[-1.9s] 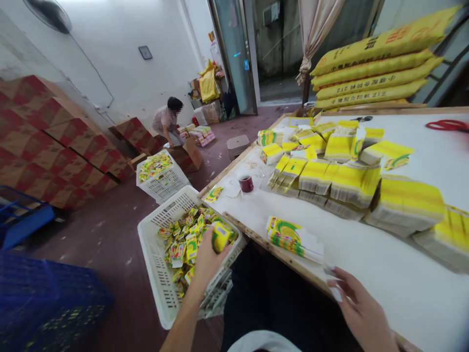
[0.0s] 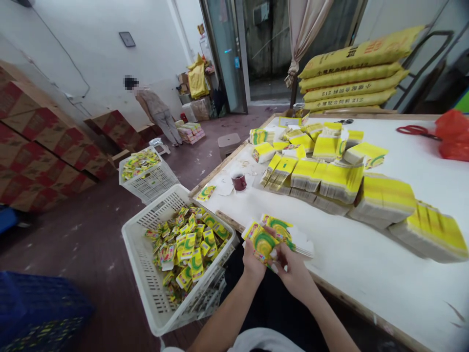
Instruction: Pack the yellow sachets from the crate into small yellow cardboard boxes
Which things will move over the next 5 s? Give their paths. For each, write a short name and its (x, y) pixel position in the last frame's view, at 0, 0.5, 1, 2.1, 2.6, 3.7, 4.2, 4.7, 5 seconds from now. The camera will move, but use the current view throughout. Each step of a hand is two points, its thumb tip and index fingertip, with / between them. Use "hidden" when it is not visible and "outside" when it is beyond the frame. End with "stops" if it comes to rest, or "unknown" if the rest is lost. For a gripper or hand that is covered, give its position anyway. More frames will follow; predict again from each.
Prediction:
small yellow cardboard box: (262, 242) (266, 250) (314, 264) (296, 262) (305, 269) (304, 255) (305, 256) (304, 254) (302, 254)
left hand: (246, 236)/(269, 228) (254, 233)/(267, 240) (287, 241)/(305, 239) (314, 295)/(301, 247) (318, 286)/(300, 244) (304, 256)/(310, 248) (303, 255)/(310, 249) (300, 255)/(308, 247) (304, 259)/(300, 240)
right hand: (273, 259)/(278, 261) (273, 273)/(276, 271) (318, 276)/(317, 260) (316, 271)/(301, 270) (327, 252)/(323, 263) (317, 262)/(317, 263) (322, 265)/(324, 266) (320, 264)/(324, 264) (323, 263)/(321, 262)

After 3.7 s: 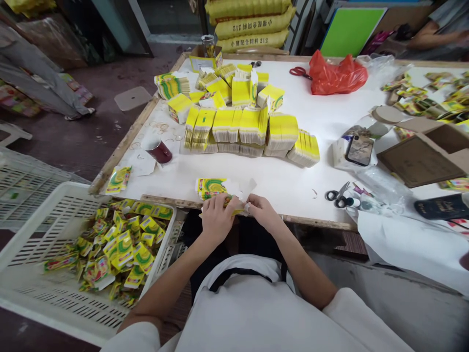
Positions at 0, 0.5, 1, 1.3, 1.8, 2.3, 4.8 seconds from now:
small yellow cardboard box: (233, 205) (235, 205) (233, 205) (232, 205) (231, 216) (229, 214) hidden
small yellow cardboard box: (215, 187) (215, 187) (215, 187) (215, 187) (215, 187) (215, 187) (220, 202)
left hand: (233, 206)/(236, 197) (233, 206)/(237, 198) (231, 206)/(235, 197) (235, 208)/(227, 194) (236, 217)/(230, 203) (231, 218)/(227, 202) unknown
right hand: (243, 207)/(243, 207) (247, 206)/(248, 206) (245, 206)/(248, 205) (247, 205)/(246, 204) (234, 207)/(227, 199) (236, 215)/(223, 201) (218, 221)/(225, 204)

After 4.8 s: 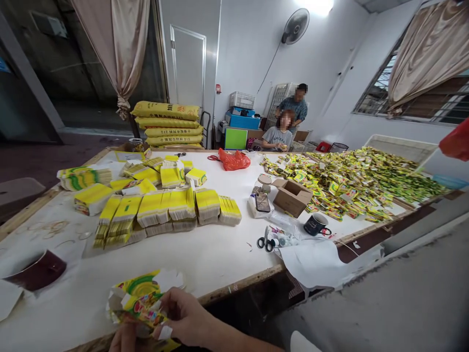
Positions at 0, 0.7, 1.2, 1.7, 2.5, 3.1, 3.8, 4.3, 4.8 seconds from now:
small yellow cardboard box: (149, 313) (145, 320) (164, 332) (152, 322) (161, 326) (170, 331) (168, 326) hidden hidden
right hand: (144, 351)/(159, 312) (176, 322)/(165, 321) (173, 333)/(164, 342) (177, 322)/(170, 313) (187, 299)/(163, 299) (167, 334)/(159, 303) (191, 317)/(173, 327) (173, 331)/(168, 294) (163, 297)/(156, 286)

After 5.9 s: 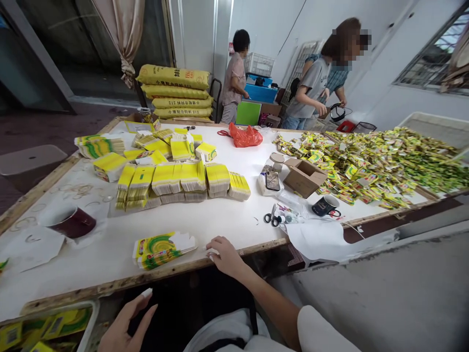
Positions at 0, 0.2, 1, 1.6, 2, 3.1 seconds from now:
left hand: (153, 309)/(148, 294) (157, 310)/(153, 296) (158, 312)/(155, 298) (163, 311)/(160, 297) (165, 310)/(163, 297) unknown
right hand: (210, 255)/(204, 251) (212, 258)/(206, 255) (199, 259)/(194, 255) (201, 263)/(194, 260) (201, 263)/(195, 262) (248, 318)/(247, 324)

